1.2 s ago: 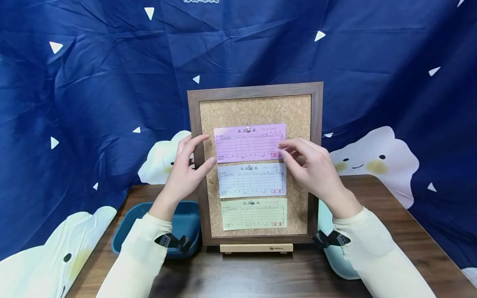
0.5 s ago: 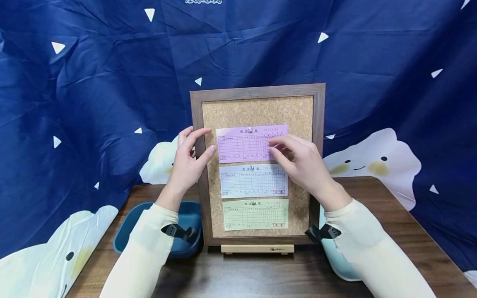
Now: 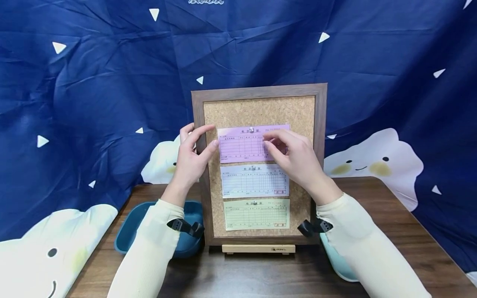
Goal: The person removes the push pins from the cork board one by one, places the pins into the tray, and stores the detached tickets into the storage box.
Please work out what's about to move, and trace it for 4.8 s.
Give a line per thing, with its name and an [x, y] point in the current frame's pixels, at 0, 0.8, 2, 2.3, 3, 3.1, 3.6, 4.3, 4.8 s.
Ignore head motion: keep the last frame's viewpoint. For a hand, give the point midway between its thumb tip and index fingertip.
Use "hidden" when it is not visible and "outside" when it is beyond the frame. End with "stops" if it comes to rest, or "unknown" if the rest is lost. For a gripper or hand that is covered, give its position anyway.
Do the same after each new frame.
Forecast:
left hand: [222, 135] [227, 133] [229, 137] [230, 141] stops
right hand: [270, 141] [262, 131] [257, 131] [258, 131] [258, 132] [258, 132] [258, 133] stops

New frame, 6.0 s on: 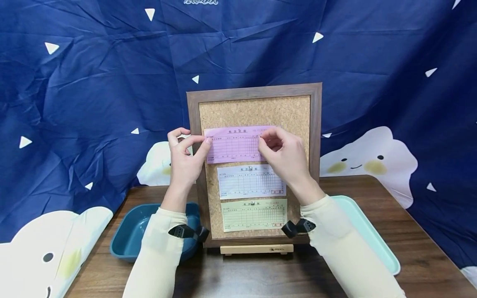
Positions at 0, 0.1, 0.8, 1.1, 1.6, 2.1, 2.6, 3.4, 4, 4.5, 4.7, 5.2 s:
pink paper ticket: [240, 144] [239, 145] [232, 145] [227, 144] [225, 145] [220, 145] [213, 148] [201, 151] [195, 154] [191, 158] [190, 159] [187, 165]
small clear push pin: [259, 137] [260, 136] [264, 139] [265, 141] [272, 141] [278, 143] [285, 145] [297, 148] [304, 151] [311, 157] [314, 159] [320, 166]
left hand: [215, 141] [214, 141] [206, 142] [202, 141] [199, 140] [193, 141] [186, 143] [175, 148] [169, 151] [164, 155] [163, 156] [161, 161]
right hand: [267, 140] [268, 140] [272, 142] [273, 142] [280, 143] [285, 145] [292, 147] [305, 150] [311, 154] [319, 159] [322, 162] [327, 168]

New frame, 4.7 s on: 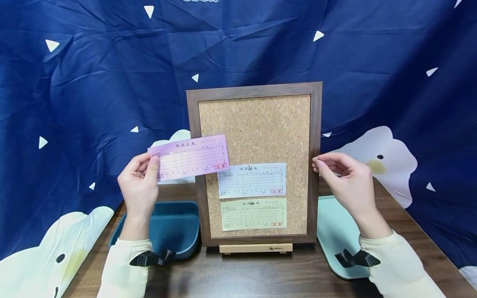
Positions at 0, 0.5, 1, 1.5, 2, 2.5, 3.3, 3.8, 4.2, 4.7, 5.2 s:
pink paper ticket: [189, 158] [186, 164] [182, 167] [178, 171] [174, 176] [169, 182] [161, 190] [155, 197] [154, 206] [156, 214] [160, 220]
small clear push pin: [314, 159] [319, 166] [322, 169] [327, 175] [329, 182] [330, 189] [335, 199] [336, 204] [338, 207] [339, 215] [339, 222]
left hand: [163, 155] [160, 160] [155, 163] [150, 167] [147, 172] [143, 178] [136, 186] [129, 194] [129, 202] [132, 209] [137, 214]
right hand: [322, 162] [327, 168] [331, 171] [336, 177] [337, 184] [338, 190] [342, 199] [343, 205] [344, 208] [345, 216] [345, 225]

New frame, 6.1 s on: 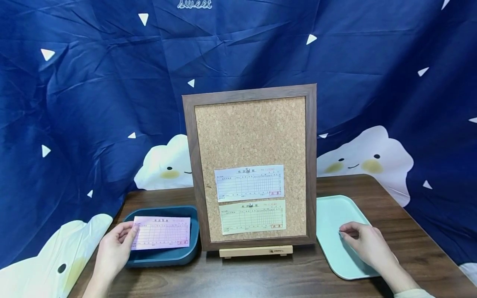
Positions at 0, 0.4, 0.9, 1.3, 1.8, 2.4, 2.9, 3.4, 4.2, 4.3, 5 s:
pink paper ticket: [161, 233] [171, 242] stops
left hand: [141, 225] [143, 224] [141, 219] [143, 213] [150, 209] [163, 204] [170, 203] [179, 202] [190, 197] [191, 197] [197, 191]
right hand: [346, 232] [347, 232] [346, 224] [346, 217] [347, 211] [342, 205] [339, 201] [337, 198] [323, 192] [322, 191] [309, 185]

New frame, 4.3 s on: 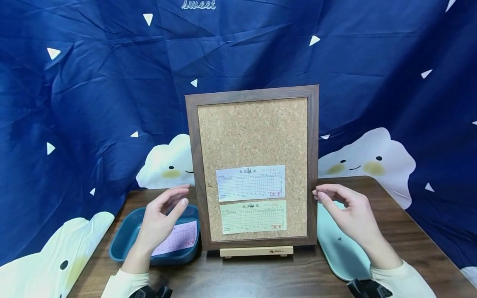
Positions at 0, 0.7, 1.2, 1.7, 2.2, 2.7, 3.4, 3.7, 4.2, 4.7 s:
left hand: [192, 196] [198, 190] [201, 188] [206, 187] [212, 186] [216, 182] [221, 178] [223, 177] [226, 183] [226, 184]
right hand: [323, 192] [310, 186] [300, 185] [292, 181] [285, 177] [277, 175] [272, 173] [272, 172] [268, 173] [263, 173]

